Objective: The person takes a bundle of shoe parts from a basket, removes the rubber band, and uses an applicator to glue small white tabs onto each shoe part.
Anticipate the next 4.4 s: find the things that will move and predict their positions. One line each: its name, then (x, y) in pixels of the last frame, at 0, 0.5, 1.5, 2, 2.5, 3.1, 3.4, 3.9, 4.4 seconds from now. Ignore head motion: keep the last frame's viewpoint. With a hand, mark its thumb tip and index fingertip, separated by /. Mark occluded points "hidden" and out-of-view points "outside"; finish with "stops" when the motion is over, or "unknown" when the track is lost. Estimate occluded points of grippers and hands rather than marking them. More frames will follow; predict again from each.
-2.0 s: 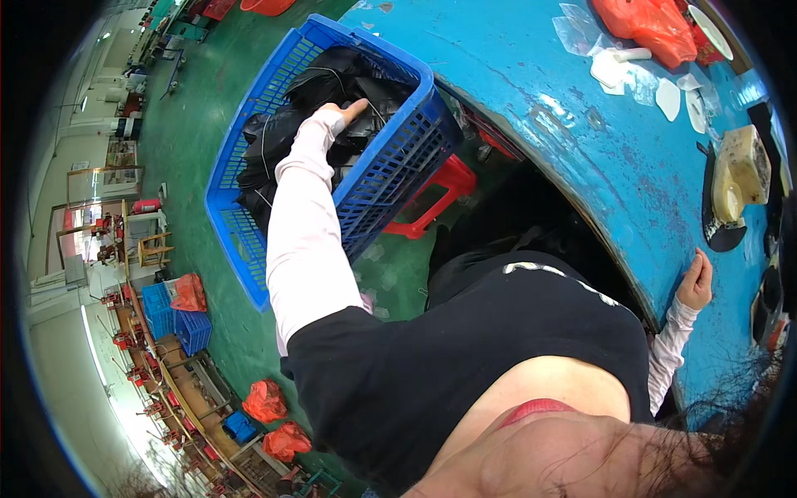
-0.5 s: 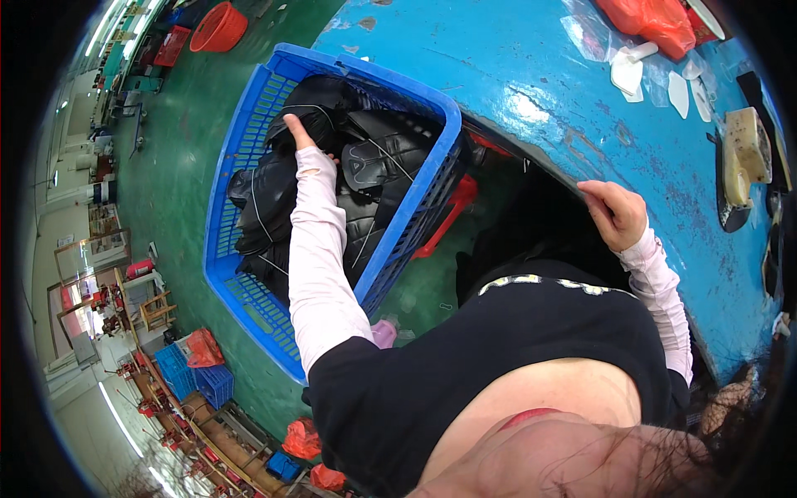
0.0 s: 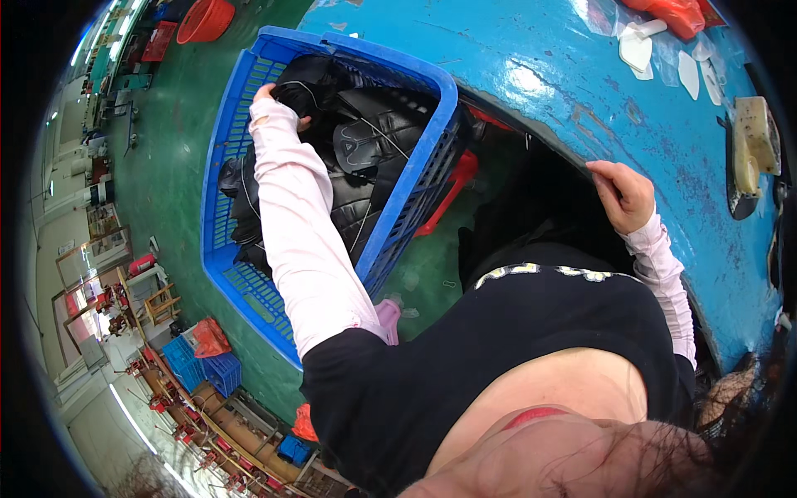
bundle of black shoe uppers: (305, 85) (301, 93) (262, 110) (217, 149) (554, 102) (641, 116) stops
white rubber band: (299, 83) (295, 91) (233, 130) (169, 189) (674, 157) (743, 200) (743, 200) hidden hidden
left hand: (304, 103)/(281, 92) (274, 86)/(279, 95) (226, 146)/(231, 137) (207, 224)/(179, 220) (416, 198)/(403, 108) (678, 72)/outside (749, 106)/(720, 74) unknown
right hand: (597, 177)/(590, 167) (592, 181)/(587, 167) (530, 141)/(514, 102) (315, 65)/(344, 78) (716, 127)/(655, 71) (752, 226)/(751, 213) (749, 182)/(745, 181) (736, 169)/(738, 168) (752, 176)/(756, 179)

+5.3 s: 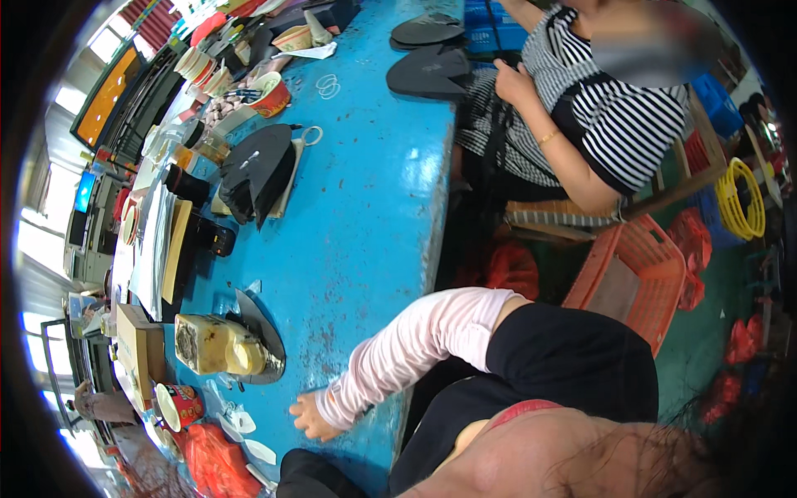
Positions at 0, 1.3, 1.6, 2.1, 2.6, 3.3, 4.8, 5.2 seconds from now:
bundle of black shoe uppers: (311, 478) (311, 478) (311, 478) (322, 495) (324, 480) (328, 495) stops
left hand: (246, 294)/(233, 259) (270, 261)/(270, 243) (261, 285)/(261, 266) (243, 435)/(237, 411) outside outside outside outside
right hand: (325, 442)/(318, 431) (328, 447)/(323, 442) (325, 442)/(322, 438) (336, 456)/(315, 441) (315, 447)/(313, 440) (319, 426)/(296, 411) unknown

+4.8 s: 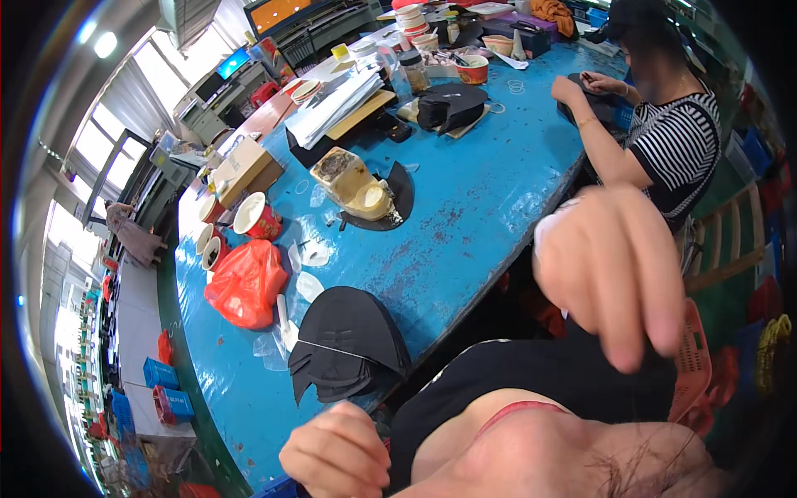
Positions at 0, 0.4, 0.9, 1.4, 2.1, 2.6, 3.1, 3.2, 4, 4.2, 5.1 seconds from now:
bundle of black shoe uppers: (349, 342) (349, 342) (349, 342) (349, 342) (357, 342) (360, 327) (369, 330) (370, 337) (348, 345) (345, 345) (333, 344)
white rubber band: (336, 350) (336, 350) (336, 350) (336, 350) (344, 346) (347, 339) (326, 356) (337, 352) (367, 389) (382, 382) (399, 395)
left hand: (360, 482)/(363, 484) (344, 408)/(345, 406) (332, 403)/(338, 392) (271, 409)/(300, 391) (315, 375)/(324, 360) (313, 402)/(330, 357) (317, 354)/(330, 347) (323, 354)/(327, 353) (387, 422)/(383, 443) (398, 416)/(403, 427) (432, 408)/(442, 406)
right hand: (671, 326)/(664, 359) (621, 369)/(620, 382) (658, 376)/(673, 394) (372, 294)/(370, 268) (373, 313)/(370, 307) (371, 295)/(352, 265) (348, 339)/(311, 322) (339, 332)/(307, 328) (394, 345)/(347, 315) (383, 347)/(340, 313) (393, 347)/(342, 320)

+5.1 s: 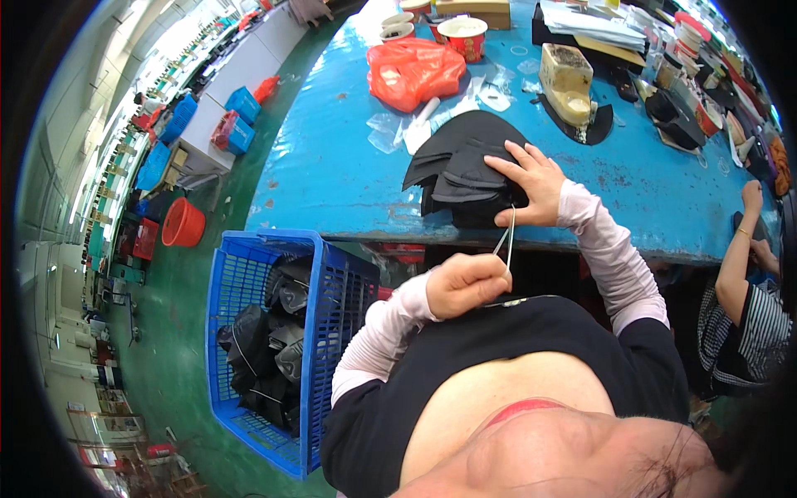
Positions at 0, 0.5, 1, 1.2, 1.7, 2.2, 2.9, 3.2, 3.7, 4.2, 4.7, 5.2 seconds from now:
bundle of black shoe uppers: (470, 164) (484, 164) (484, 164) (484, 164) (494, 165) (490, 168) (491, 178) (498, 130) stops
white rubber band: (508, 239) (548, 225) hidden hidden hidden hidden hidden hidden (524, 72) stops
left hand: (500, 284)/(505, 292) (544, 235)/(547, 233) (403, 109)/(396, 93) (430, 120)/(425, 128) (444, 147)/(461, 158) (448, 170)/(457, 173) (433, 189)/(451, 193) (450, 166)/(436, 132) (474, 194)/(439, 113) (475, 185)/(444, 117) (476, 187)/(447, 116) (475, 180)/(446, 120)
right hand: (502, 216)/(490, 158) (535, 248)/(514, 223) (508, 79)/(503, 74) (520, 78)/(523, 67) (512, 145)/(505, 165) (505, 154)/(509, 180) (537, 189)/(524, 181) (541, 158)/(531, 121) (538, 180)/(535, 99) (527, 176)/(525, 103) (497, 179)/(472, 94) (540, 170)/(534, 106)

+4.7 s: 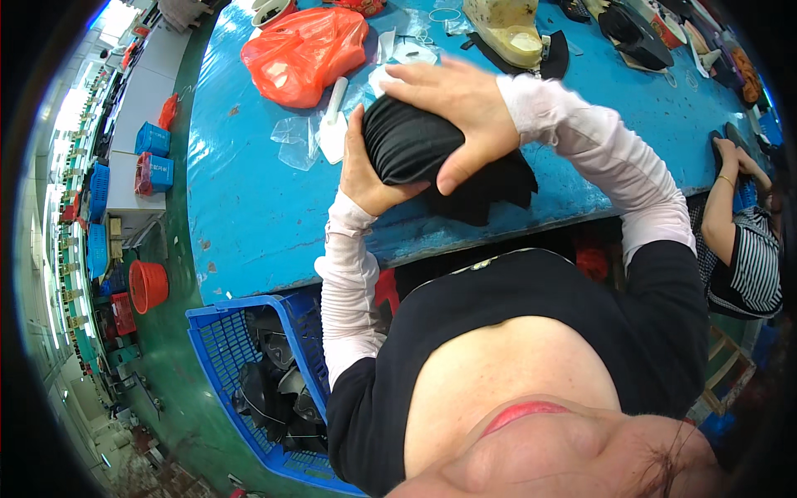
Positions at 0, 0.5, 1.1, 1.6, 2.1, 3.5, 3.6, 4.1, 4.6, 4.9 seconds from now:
bundle of black shoe uppers: (438, 152) (438, 135) (436, 118) (457, 170) (452, 154) (451, 147) (451, 149) (454, 153) (463, 149) (472, 143)
left hand: (423, 182)/(360, 106) (419, 176)/(361, 110) (397, 138)/(356, 87) (406, 144)/(415, 149) (402, 135)/(416, 148) (453, 205)/(454, 176) (437, 175)/(431, 160) (414, 148)/(416, 146) (471, 211)/(463, 172) (462, 213)/(468, 171)
right hand: (449, 188)/(386, 79) (500, 156)/(470, 60) (469, 114)/(453, 65) (477, 123)/(474, 132) (481, 106)/(471, 128) (492, 128)/(478, 130) (484, 122)/(478, 128) (499, 198)/(491, 177) (507, 204)/(501, 188) (504, 204)/(507, 197)

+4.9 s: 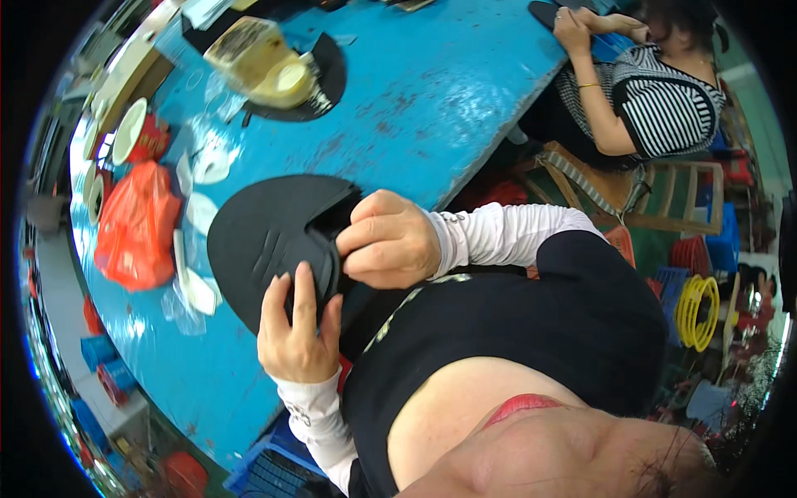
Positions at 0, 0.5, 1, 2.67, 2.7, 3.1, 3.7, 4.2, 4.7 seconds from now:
bundle of black shoe uppers: (280, 247) (276, 253) (285, 249) (283, 247) (281, 248) (281, 246) (300, 230) (294, 237) (289, 242)
left hand: (329, 297)/(302, 264) (318, 311)/(292, 279) (339, 296)/(321, 282) (328, 313)/(316, 286) (327, 313)/(316, 286) (294, 316)/(264, 292) (257, 209)/(255, 195) (252, 212)/(251, 200) (246, 223)/(229, 189)
right hand: (356, 264)/(348, 265) (332, 295)/(318, 275) (360, 270)/(339, 266) (361, 267)/(343, 267) (357, 268)/(341, 268) (363, 265)/(341, 259) (391, 242)/(380, 243) (366, 252)/(364, 252) (275, 205)/(284, 158)

